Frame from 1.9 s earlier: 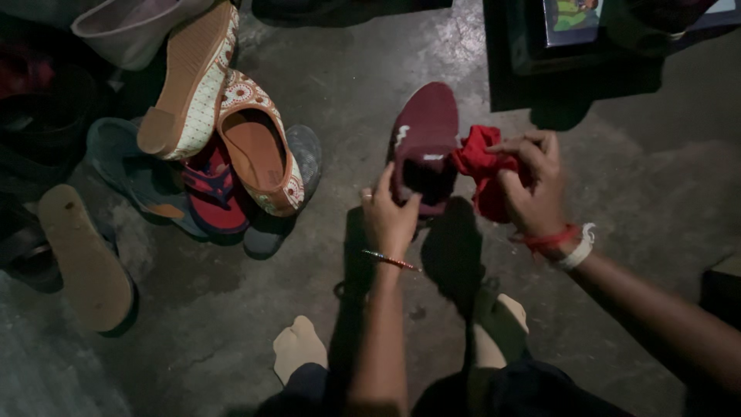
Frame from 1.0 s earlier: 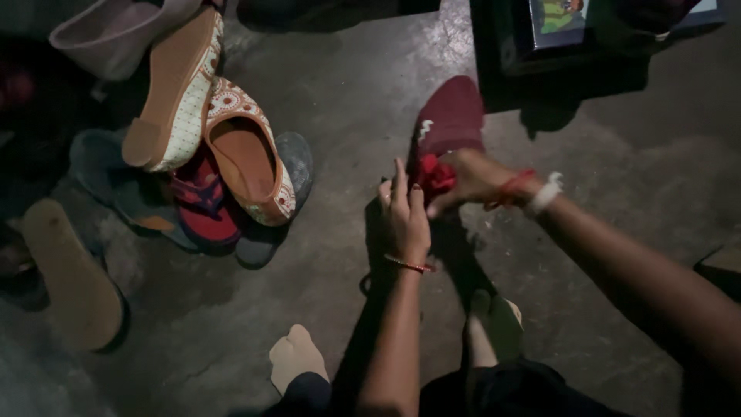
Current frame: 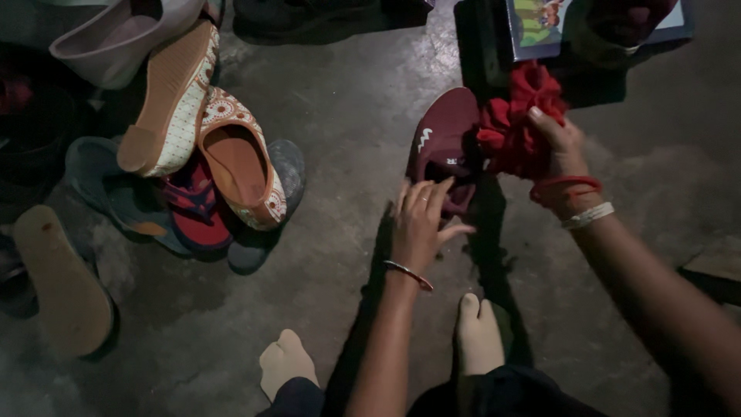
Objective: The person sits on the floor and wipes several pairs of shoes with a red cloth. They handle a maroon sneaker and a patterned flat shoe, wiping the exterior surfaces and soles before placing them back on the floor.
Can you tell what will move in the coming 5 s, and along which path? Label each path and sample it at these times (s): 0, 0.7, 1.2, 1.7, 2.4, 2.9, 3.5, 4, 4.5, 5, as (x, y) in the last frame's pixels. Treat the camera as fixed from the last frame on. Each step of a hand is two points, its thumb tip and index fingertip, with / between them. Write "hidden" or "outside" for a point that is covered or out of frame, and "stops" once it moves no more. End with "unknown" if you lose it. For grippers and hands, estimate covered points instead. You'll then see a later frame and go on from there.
red cloth: (519, 124) (378, 182) (389, 204) (413, 161) (432, 147) (434, 154) (452, 145) (447, 149) (470, 101) (386, 161)
maroon sneaker: (446, 151) (439, 194) (434, 224) (420, 213) (404, 203) (404, 207) (402, 207) (400, 204) (395, 174) (433, 133)
left hand: (457, 224)/(450, 187) (423, 197)/(400, 183) (384, 193)/(394, 186) (376, 178)/(394, 183) (342, 180)/(370, 184) (341, 183)/(366, 193) (339, 184)/(366, 196) (329, 183)/(360, 190) (329, 188)/(348, 173) (367, 178)/(381, 149)
right hand: (536, 109)/(526, 107) (386, 203)/(377, 155) (418, 192)/(423, 167) (429, 176)/(423, 164) (432, 155)/(432, 142) (438, 158)/(434, 147) (461, 152)/(459, 138) (459, 153)/(452, 137) (487, 107)/(483, 85) (406, 184)/(397, 171)

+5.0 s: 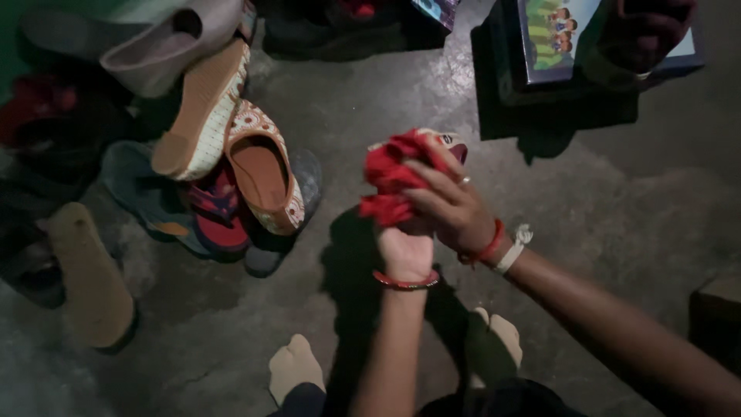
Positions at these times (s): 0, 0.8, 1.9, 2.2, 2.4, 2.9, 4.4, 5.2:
red cloth: (395, 176) (459, 145) (420, 126) (452, 122) (455, 153) (418, 156) (543, 115) (458, 166)
maroon sneaker: (440, 151) (399, 172) (381, 176) (393, 165) (399, 166) hidden (440, 173) (451, 210)
left hand: (376, 192)/(390, 165) (364, 203)/(372, 188) (364, 203)/(369, 183) (366, 202)/(371, 183) (363, 196)/(374, 179) (397, 214)/(414, 185) (422, 186)/(429, 172) (424, 195)/(434, 212)
right hand: (414, 199)/(405, 186) (470, 154)/(463, 134) (437, 185)/(409, 160) (450, 153)/(452, 133) (462, 167)/(465, 147) (420, 202)/(420, 179) (577, 111)/(556, 119) (461, 152)/(450, 141)

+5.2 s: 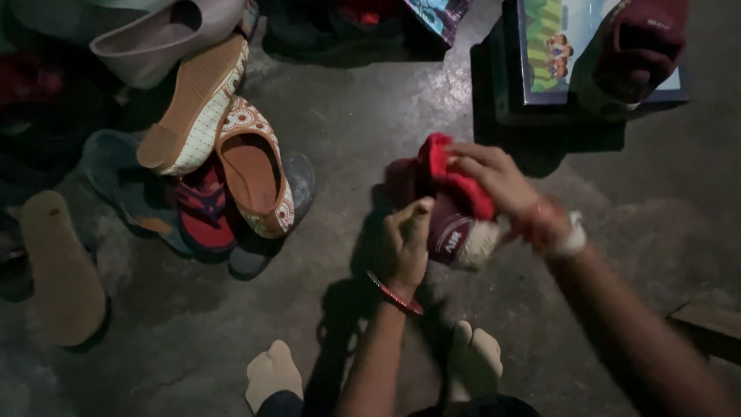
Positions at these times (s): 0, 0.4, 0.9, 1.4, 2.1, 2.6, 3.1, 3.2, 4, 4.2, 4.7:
red cloth: (454, 176) (464, 173) (513, 159) (466, 197) (470, 186) (430, 180) (447, 153) (501, 105) (538, 175) (532, 188) (518, 195)
maroon sneaker: (446, 220) (433, 200) (447, 227) (441, 223) (443, 211) (427, 185) (422, 196) (435, 195) (483, 125) (567, 47) (577, 56)
left hand: (420, 203)/(428, 220) (410, 219)/(411, 217) (467, 281)/(448, 262) (468, 241)/(457, 256) (431, 211)/(442, 205) (418, 206)/(427, 185) (450, 224)/(433, 203) (464, 224)/(445, 213) (466, 134)/(478, 105) (539, 31)/(569, 10) (504, 158)/(497, 138)
right hand: (457, 162)/(447, 151) (468, 165)/(469, 141) (520, 147)/(521, 141) (466, 207)/(463, 186) (479, 195)/(469, 165) (447, 197)/(432, 181) (457, 175)/(451, 168) (481, 133)/(489, 111) (548, 181)/(549, 165) (542, 180)/(543, 165) (525, 186)/(521, 170)

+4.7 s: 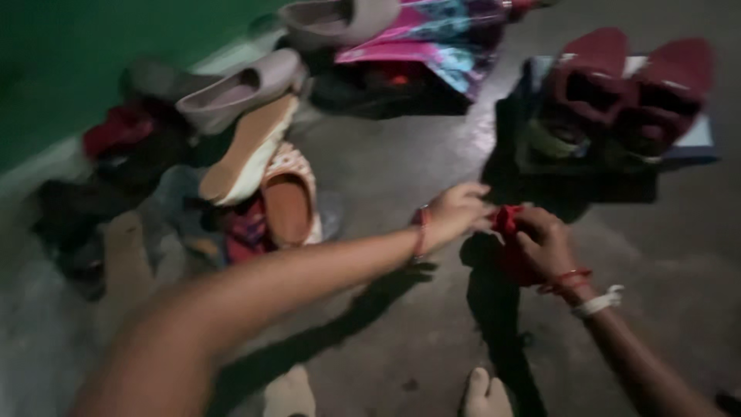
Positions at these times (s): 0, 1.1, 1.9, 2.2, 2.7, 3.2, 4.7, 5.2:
red cloth: (513, 241) (473, 252) (347, 248) (459, 230) (451, 232) (470, 238) (391, 252) (395, 224)
orange and white patterned flat shoe: (289, 197) (396, 233) (403, 241) (380, 254) (370, 261) (376, 265) (402, 250) (393, 248)
left hand: (493, 204)/(490, 185) (379, 203)/(372, 230) (344, 209)/(346, 243) (334, 226)/(330, 260) (342, 248)/(329, 275) (363, 309)/(344, 294) (343, 271)/(344, 264) (343, 270)/(346, 262)
right hand: (520, 232)/(516, 216) (484, 251)/(489, 230) (343, 274)/(343, 270) (466, 217)/(467, 215) (458, 217)/(463, 207) (476, 232)/(486, 219) (397, 263)/(399, 240) (407, 241)/(402, 222)

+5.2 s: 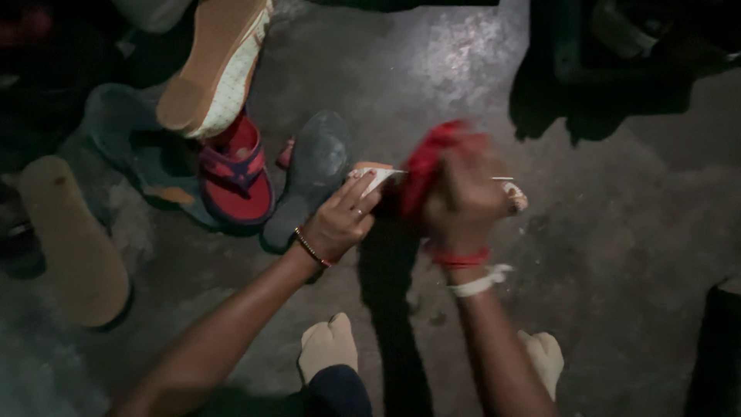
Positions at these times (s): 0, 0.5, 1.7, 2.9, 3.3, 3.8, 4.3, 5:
red cloth: (438, 160) (573, 205) (420, 102) (472, 148) (436, 145) (472, 153) (482, 170) (443, 136)
orange and white patterned flat shoe: (428, 188) (427, 182) hidden (390, 132) (407, 180) (413, 198) (408, 178) hidden
left hand: (367, 214)/(370, 205) (364, 208)/(376, 191) (369, 117)/(397, 101) (349, 99)/(385, 89) (403, 137)/(428, 135) (403, 209)/(409, 213) (396, 168)/(402, 175) (379, 134)/(431, 129)
right hand: (451, 179)/(447, 157) (603, 218)/(604, 201) (389, 151)/(417, 111) (446, 202)/(459, 160) (422, 99)/(418, 91) (479, 151)/(480, 144) (465, 207)/(476, 170) (421, 173)/(411, 138)

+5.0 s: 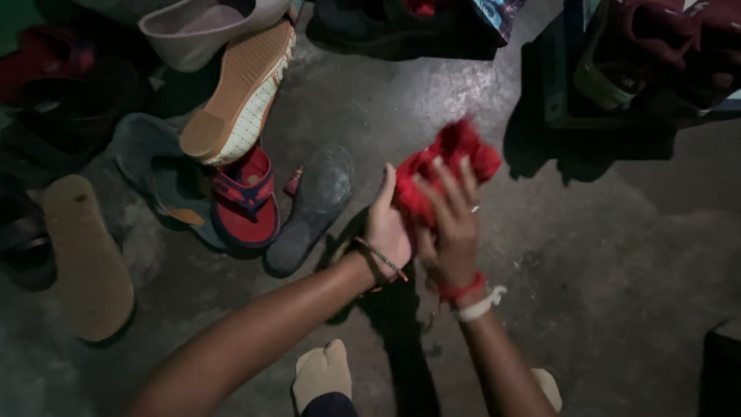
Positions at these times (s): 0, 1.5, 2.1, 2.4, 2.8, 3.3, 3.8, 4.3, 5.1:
red cloth: (446, 168) (412, 171) (392, 177) (504, 224) (464, 164) (509, 199) (499, 193) (418, 171) (418, 179)
orange and white patterned flat shoe: hidden (385, 232) (382, 231) (390, 207) (414, 210) (385, 197) (403, 176) (409, 162) (422, 167)
left hand: (386, 164)/(434, 161) (452, 251)/(460, 231) (415, 249)/(421, 239) (441, 209)/(445, 198) (405, 153)/(455, 154) (397, 147)/(414, 146) (395, 155)/(397, 145) (379, 208)/(381, 182) (379, 208)/(393, 168)
right hand: (425, 200)/(416, 168) (406, 195)/(400, 172) (401, 222)/(396, 191) (541, 203)/(534, 193) (447, 198)/(456, 163) (503, 210)/(533, 190) (507, 220)/(519, 190) (406, 206)/(415, 168) (397, 227)/(399, 197)

